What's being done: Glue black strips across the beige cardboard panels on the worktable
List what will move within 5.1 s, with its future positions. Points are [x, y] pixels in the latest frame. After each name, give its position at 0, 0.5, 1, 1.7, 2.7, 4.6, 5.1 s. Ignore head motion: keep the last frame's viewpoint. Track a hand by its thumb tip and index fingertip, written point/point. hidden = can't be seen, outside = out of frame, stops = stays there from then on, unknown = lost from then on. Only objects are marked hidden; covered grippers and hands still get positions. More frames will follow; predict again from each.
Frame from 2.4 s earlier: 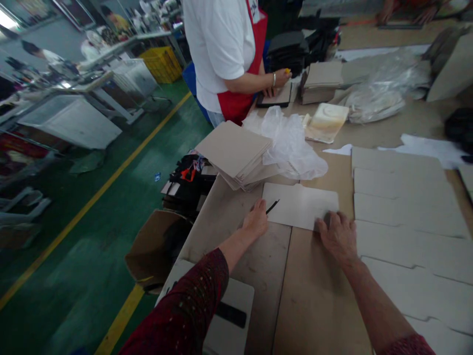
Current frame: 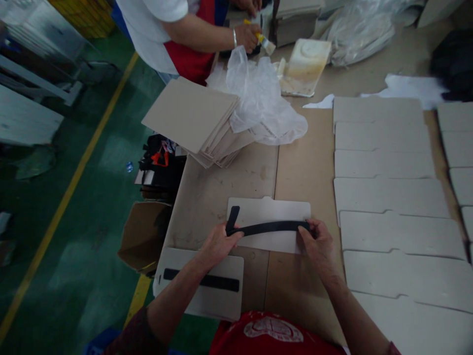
beige cardboard panel: [268, 225] [268, 225] [268, 225] [268, 225] [268, 225] [256, 232] [278, 245]
black strip: [271, 226] [271, 225] [272, 226] [269, 224] [270, 225] [258, 230] [276, 238]
black strip: [232, 220] [233, 219] [233, 222] [231, 210] [232, 209] [228, 210] [202, 236]
left hand: [242, 233]/[241, 233] [243, 232]/[242, 232] [240, 234]/[241, 232] [234, 223]/[234, 217] [235, 221]/[233, 217] [241, 228]/[224, 218] [246, 229]/[235, 228]

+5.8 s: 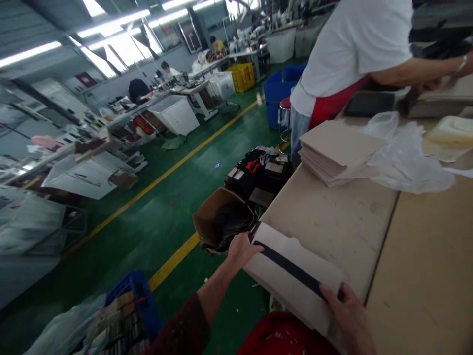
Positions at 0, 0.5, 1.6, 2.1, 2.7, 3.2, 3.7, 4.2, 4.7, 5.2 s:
beige cardboard panel: [290, 275] [279, 271] [281, 267] [277, 258] stops
black strip: [290, 268] [279, 264] [281, 263] [278, 256] [282, 257] stops
black strip: [252, 234] [237, 263] [245, 242] [289, 276] outside outside outside outside outside outside
left hand: [261, 249]/[253, 239] [243, 272]/[238, 265] [246, 248]/[246, 243] unknown
right hand: [321, 283]/[325, 286] [291, 252]/[294, 242] [316, 296]/[325, 285] [329, 307]/[340, 293] outside/[429, 348] outside outside outside outside unknown

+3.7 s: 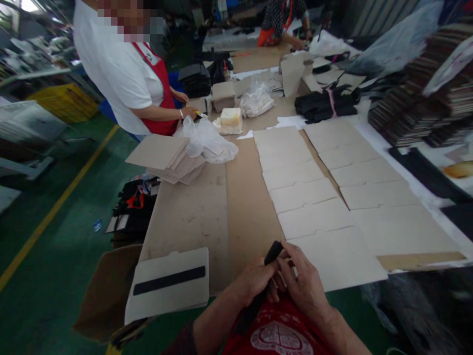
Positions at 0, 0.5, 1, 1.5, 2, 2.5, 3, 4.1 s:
black strip: [269, 260] [268, 261] [285, 266] [325, 313] [363, 346] outside [376, 347] [293, 261]
left hand: [286, 257]/[285, 286] [280, 259]/[281, 287] [293, 269]/[299, 286] [338, 319]/[343, 352] [361, 330]/outside [366, 348]/outside outside [306, 267]/[299, 263]
right hand: [284, 262]/[279, 245] [279, 260]/[274, 249] [295, 270]/[287, 259] [339, 316]/[331, 304] [379, 331]/[375, 329] outside outside [374, 255]/[370, 252]

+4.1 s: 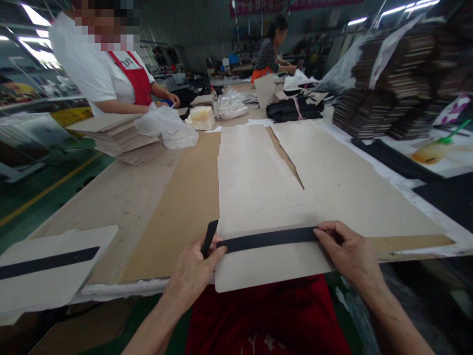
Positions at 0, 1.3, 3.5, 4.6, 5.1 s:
beige cardboard panel: [272, 251] [272, 251] [272, 251] [269, 250] [246, 257]
black strip: [268, 238] [265, 237] [267, 241] [268, 241] [244, 256]
black strip: [208, 240] [213, 238] [224, 238] [194, 287] [195, 289]
left hand: [222, 247]/[221, 246] [224, 245]/[222, 241] [223, 250]/[224, 243] [242, 284]/[238, 249] [209, 283]/[217, 272]

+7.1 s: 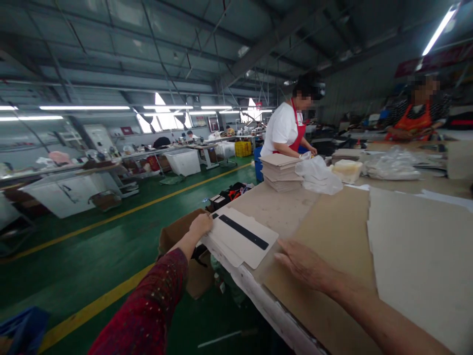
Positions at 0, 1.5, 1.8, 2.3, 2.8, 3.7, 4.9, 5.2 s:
beige cardboard panel: [429, 306] [429, 306] [429, 306] [429, 306] outside outside outside outside
right hand: [278, 257]/[277, 246] outside outside unknown

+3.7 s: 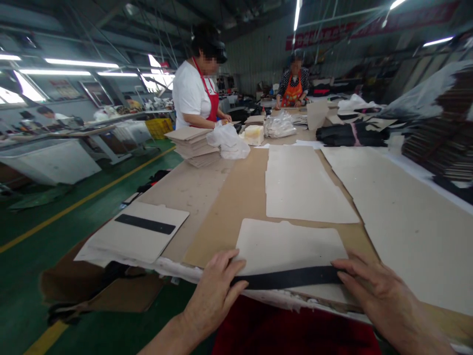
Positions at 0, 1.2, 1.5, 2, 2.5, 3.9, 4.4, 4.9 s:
black strip: [288, 278] [288, 250] [287, 247] [286, 247] [287, 247] [288, 249] [289, 249] [292, 251]
left hand: [243, 281]/[245, 266] [246, 242]/[243, 241] [246, 240]/[243, 237] [248, 238]/[244, 235] [248, 238]/[244, 235] [247, 242]/[245, 232] [247, 241]/[245, 232] [249, 242]/[253, 240]
right hand: [340, 274]/[333, 267] [341, 257]/[336, 256] [339, 257]/[336, 255] stops

